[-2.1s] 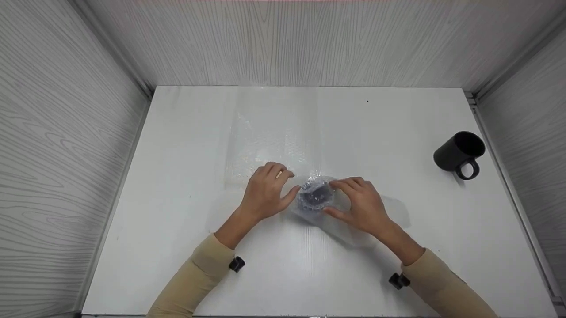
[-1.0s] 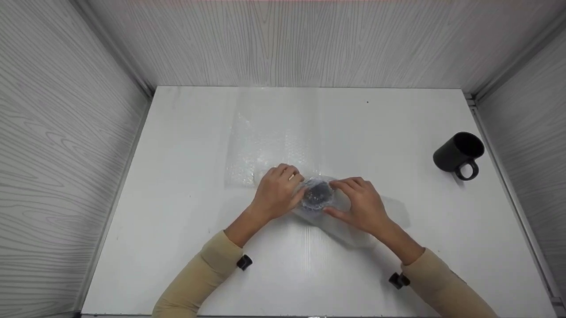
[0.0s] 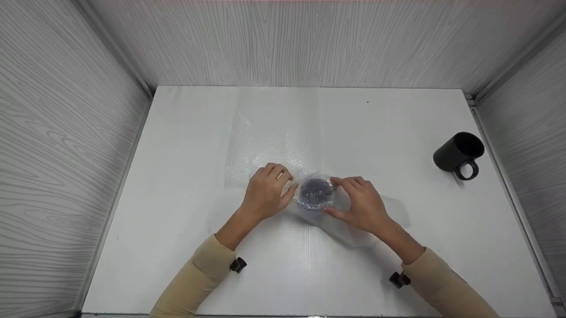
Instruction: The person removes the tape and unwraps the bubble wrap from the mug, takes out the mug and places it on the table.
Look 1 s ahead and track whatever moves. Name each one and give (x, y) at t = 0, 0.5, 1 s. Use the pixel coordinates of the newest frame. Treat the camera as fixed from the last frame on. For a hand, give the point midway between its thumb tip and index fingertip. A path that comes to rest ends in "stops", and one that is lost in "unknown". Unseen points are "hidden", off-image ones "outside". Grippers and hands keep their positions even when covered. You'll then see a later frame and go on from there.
left hand: (290, 177) (285, 179) (276, 184)

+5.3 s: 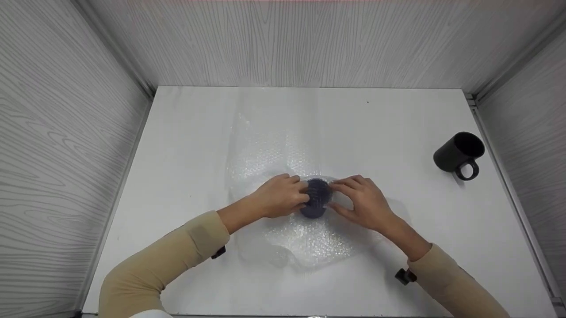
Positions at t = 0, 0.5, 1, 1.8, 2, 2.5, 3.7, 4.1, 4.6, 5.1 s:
right hand: (325, 191) (324, 198) (323, 201) (323, 200) (324, 199) (330, 191) (348, 164) (352, 158) (353, 152) (356, 147)

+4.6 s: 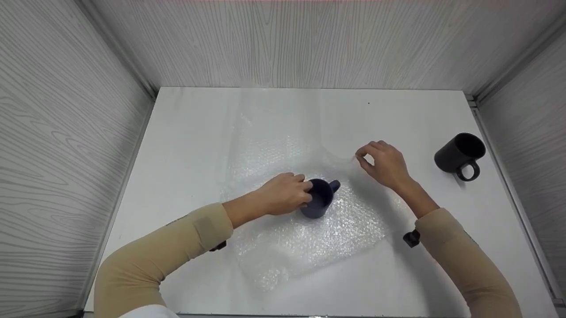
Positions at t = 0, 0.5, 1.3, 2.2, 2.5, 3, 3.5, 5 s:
left hand: (301, 200) (301, 200) (300, 200) (300, 200) (300, 200) (301, 199) (301, 197) (276, 210)
right hand: (354, 153) (357, 148) (360, 145) (342, 161) (330, 173) (314, 190) (310, 191) (315, 192)

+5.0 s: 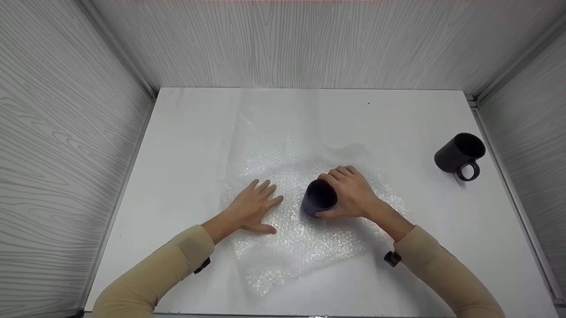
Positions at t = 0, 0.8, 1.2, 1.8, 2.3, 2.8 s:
dark blue mug: (319, 198) (347, 182) (357, 175) (377, 167) (399, 157) (407, 155)
right hand: (315, 192) (343, 176) (354, 169) (376, 160) (399, 149) (408, 148)

